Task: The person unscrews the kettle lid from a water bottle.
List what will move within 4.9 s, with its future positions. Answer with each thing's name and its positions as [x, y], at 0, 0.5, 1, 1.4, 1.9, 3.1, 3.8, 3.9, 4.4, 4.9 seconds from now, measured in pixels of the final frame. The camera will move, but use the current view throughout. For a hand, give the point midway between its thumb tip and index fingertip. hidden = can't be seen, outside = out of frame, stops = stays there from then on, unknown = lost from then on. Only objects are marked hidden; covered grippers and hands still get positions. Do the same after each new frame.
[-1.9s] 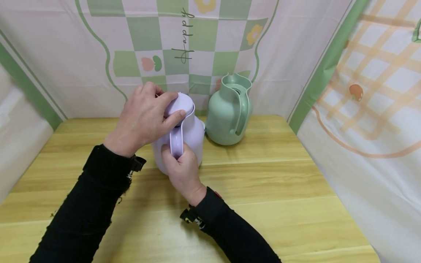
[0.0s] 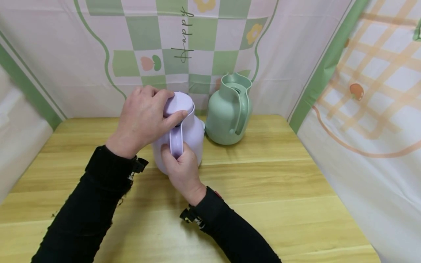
left hand: [187, 105] [190, 100] [191, 102] [192, 102] [192, 104] [190, 101] [190, 101] [191, 101] [185, 100] [175, 107]

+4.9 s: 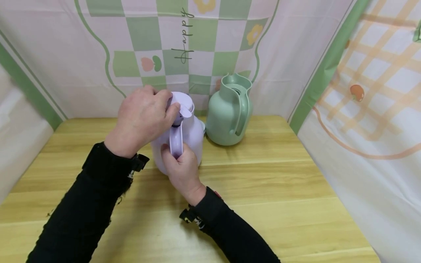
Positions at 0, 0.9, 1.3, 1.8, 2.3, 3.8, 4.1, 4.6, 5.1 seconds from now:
left hand: [175, 108] [179, 104] [186, 96] [191, 102] [191, 103] [191, 99] [189, 97] [190, 102] [193, 102]

